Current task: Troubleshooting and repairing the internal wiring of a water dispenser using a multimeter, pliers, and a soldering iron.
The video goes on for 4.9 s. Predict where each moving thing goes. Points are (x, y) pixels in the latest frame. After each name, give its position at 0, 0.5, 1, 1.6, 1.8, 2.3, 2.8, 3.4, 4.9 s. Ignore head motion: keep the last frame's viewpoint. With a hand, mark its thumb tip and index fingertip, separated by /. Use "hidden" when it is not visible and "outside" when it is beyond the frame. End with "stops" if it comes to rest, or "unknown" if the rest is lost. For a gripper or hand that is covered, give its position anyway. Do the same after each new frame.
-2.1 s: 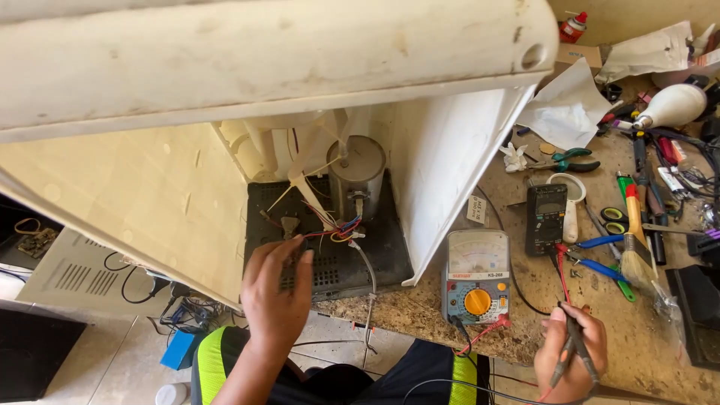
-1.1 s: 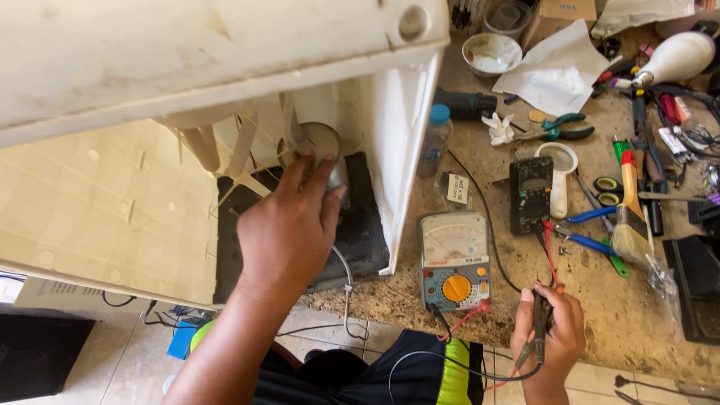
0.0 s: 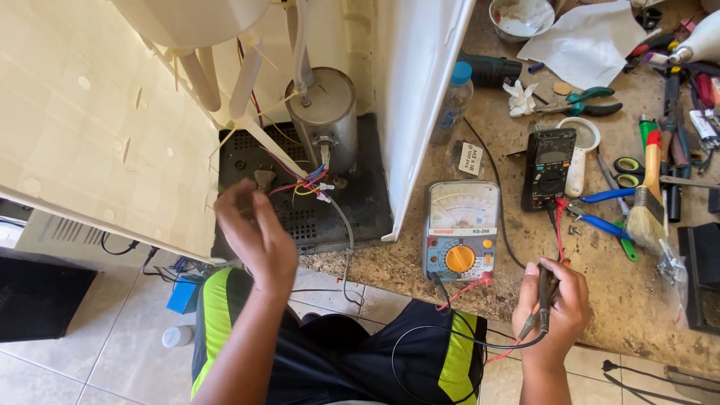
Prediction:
pair of multimeter test probes: (542, 300) (540, 294) (541, 291) (543, 291) (542, 289) (540, 288) (537, 291) (549, 276) (543, 283)
bundle of red, blue and yellow wires: (308, 185) (309, 181) (314, 180) (308, 183) (304, 185) (298, 186) (297, 186) (296, 192) (296, 192)
grey power cord with plug: (264, 182) (264, 182) (264, 182) (264, 182) (264, 182) hidden hidden (223, 245) (235, 383)
left hand: (255, 197)/(246, 185) (298, 185)/(287, 163) (290, 171)/(291, 158) (283, 190)/(270, 166) (276, 212)/(279, 197) (269, 157)/(279, 160) (272, 163)/(276, 166) (243, 282)/(237, 274) outside
right hand: (534, 267)/(543, 261) (531, 265)/(541, 258) (531, 262)/(541, 257) (532, 263)/(542, 257) (531, 263)/(542, 257) (530, 263)/(541, 257) (528, 263)/(537, 257) (539, 255)/(558, 243) (224, 265)/(226, 237)

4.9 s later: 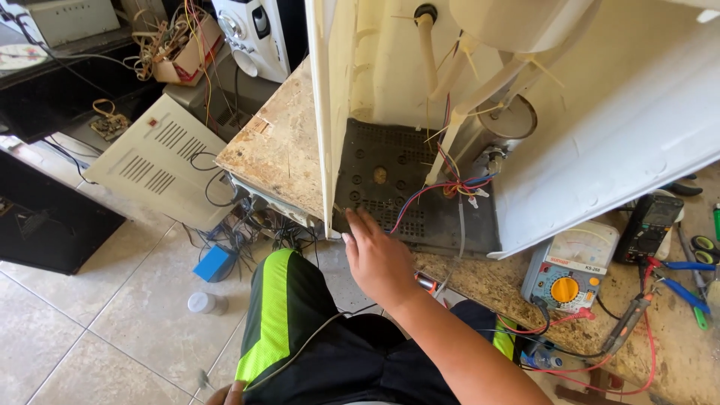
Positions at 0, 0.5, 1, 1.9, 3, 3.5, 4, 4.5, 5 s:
grey power cord with plug: (295, 354) (246, 385) (254, 371) (267, 348) (274, 341) (363, 259) (277, 328) stops
left hand: (241, 388)/(238, 375) (331, 304)/(337, 296) (342, 280)/(343, 262) (353, 302)/(361, 305) (377, 281)/(375, 259) (386, 245)/(386, 237) (386, 275)/(379, 261) (387, 279)/(377, 265) (386, 280)/(399, 282)
right hand: (346, 237)/(347, 213) (348, 239)/(347, 218) (387, 258)/(382, 238) (388, 299)/(382, 285) (388, 309)/(388, 289) (388, 272)/(396, 253) (400, 294)/(403, 288) (401, 301)/(406, 289) (398, 306)/(404, 290)

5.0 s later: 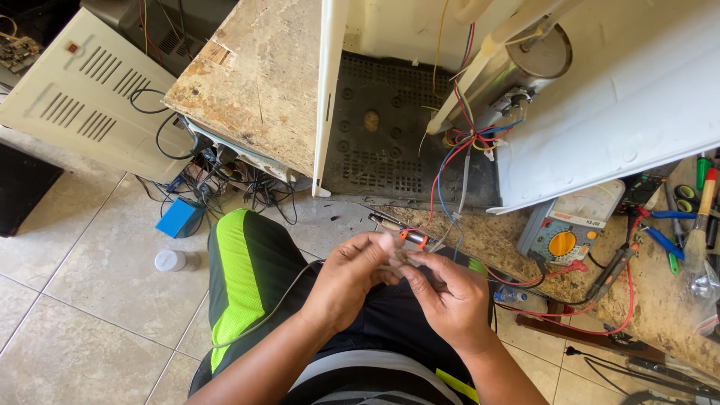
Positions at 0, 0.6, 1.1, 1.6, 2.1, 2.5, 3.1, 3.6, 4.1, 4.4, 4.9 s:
analog multimeter with orange dial: (569, 223) (569, 223) (569, 223) (569, 223) (569, 223) (569, 223) (569, 223) (569, 223) (576, 213) (609, 228) (607, 231)
white water dispenser: (456, 68) (456, 68) (456, 68) (456, 68) (456, 68) (456, 68) (456, 68) (456, 68) (459, 37) (430, 45) (466, 49)
grey power cord with plug: (276, 306) (423, 268) (419, 266) (422, 264) (309, 319) (305, 315) (311, 317) (329, 314) (411, 259) stops
left hand: (393, 246)/(405, 246) (388, 258)/(384, 256) (369, 256)/(371, 242) (381, 258)/(385, 245) (392, 261)/(399, 249) (385, 259)/(373, 245) (375, 256)/(363, 242) (374, 257)/(368, 251) (326, 196)/(297, 190) (321, 191)/(302, 195) (333, 193)/(317, 181)
right hand: (405, 272)/(412, 255) (426, 269)/(422, 264) (437, 275)/(438, 265) (425, 270)/(427, 260) (415, 268)/(417, 256) (408, 267)/(409, 258) (403, 263)/(401, 260) (407, 271)/(405, 263) (540, 228)/(610, 203) (570, 237)/(639, 213) (523, 223)/(552, 196)

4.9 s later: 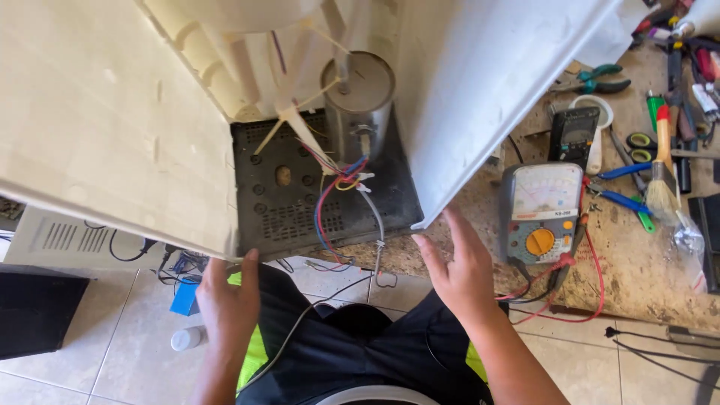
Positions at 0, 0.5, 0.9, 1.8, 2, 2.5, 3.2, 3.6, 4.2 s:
blue-handled cutting pliers: (615, 186) (615, 186) (615, 186) (615, 186) (615, 186) (615, 186) (610, 193) (666, 190) (400, 263)
bundle of red, blue and yellow wires: (344, 179) (344, 179) (346, 172) (354, 176) (354, 178) (352, 174) (358, 176) (359, 174) (356, 180)
left hand: (251, 255)/(238, 247) (276, 290)/(236, 290) (333, 181)/(332, 157) (351, 196)/(329, 168) (354, 187)/(344, 175) (352, 179)/(344, 164) (344, 187)/(311, 147) (337, 179)/(314, 145) (355, 187)/(343, 169)
right hand: (420, 238)/(441, 203) (425, 217)/(431, 196) (424, 215)/(431, 198) (428, 210)/(432, 194) (431, 210)/(434, 198) (547, 259)/(550, 249) (624, 213)/(625, 200) (674, 205)/(665, 202) (420, 267)/(395, 267)

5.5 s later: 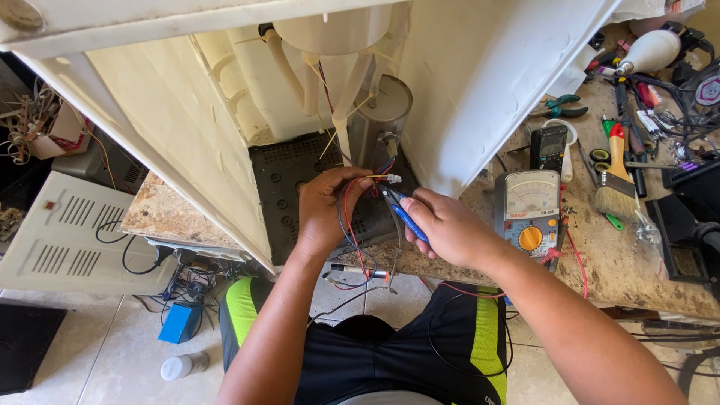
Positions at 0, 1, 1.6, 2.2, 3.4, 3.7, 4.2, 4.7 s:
blue-handled cutting pliers: (405, 215) (610, 242) (588, 244) stops
bundle of red, blue and yellow wires: (366, 182) (357, 202) (349, 203) (369, 215) (370, 206) stops
grey power cord with plug: (341, 305) (366, 288) (349, 289) hidden (291, 335) (327, 305) (346, 302) (346, 302)
left hand: (365, 175)/(371, 171) (362, 310)/(347, 299) (344, 216)/(345, 208) (379, 273)/(375, 262) (322, 243)/(330, 249) (309, 251)/(310, 259) (376, 196)/(361, 178) (341, 187)/(349, 187)
right hand: (405, 200)/(406, 224) (599, 236)/(614, 250) (513, 254)/(517, 252) (391, 250)/(383, 237) (422, 225)/(419, 222) (412, 226)/(409, 222) (414, 232)/(409, 226) (416, 234)/(412, 228)

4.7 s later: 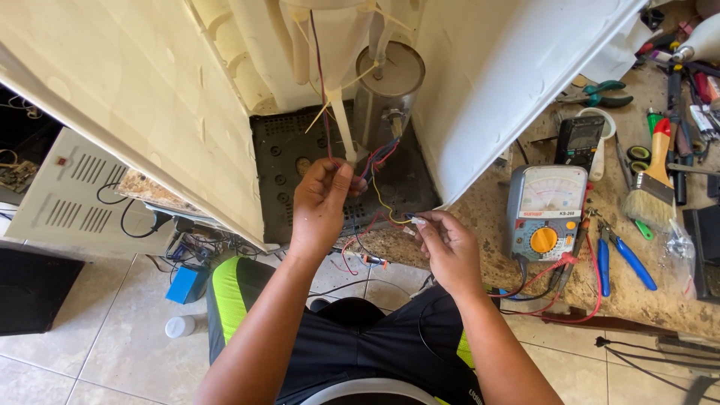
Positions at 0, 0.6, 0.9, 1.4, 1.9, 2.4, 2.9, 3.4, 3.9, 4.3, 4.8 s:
bundle of red, blue and yellow wires: (375, 186) (380, 187) (375, 178) (380, 180) (390, 177) (400, 177) (404, 165) (419, 175) (418, 172) (416, 175) (401, 168)
left hand: (343, 168)/(353, 168) (368, 181)/(376, 157) (366, 174)/(384, 175) (378, 180)/(378, 151) (382, 177)/(389, 162) (386, 173)/(396, 159) (377, 170)/(386, 161) (380, 174)/(392, 169) (376, 176)/(386, 169) (392, 186)/(385, 175) (382, 172)/(376, 173)

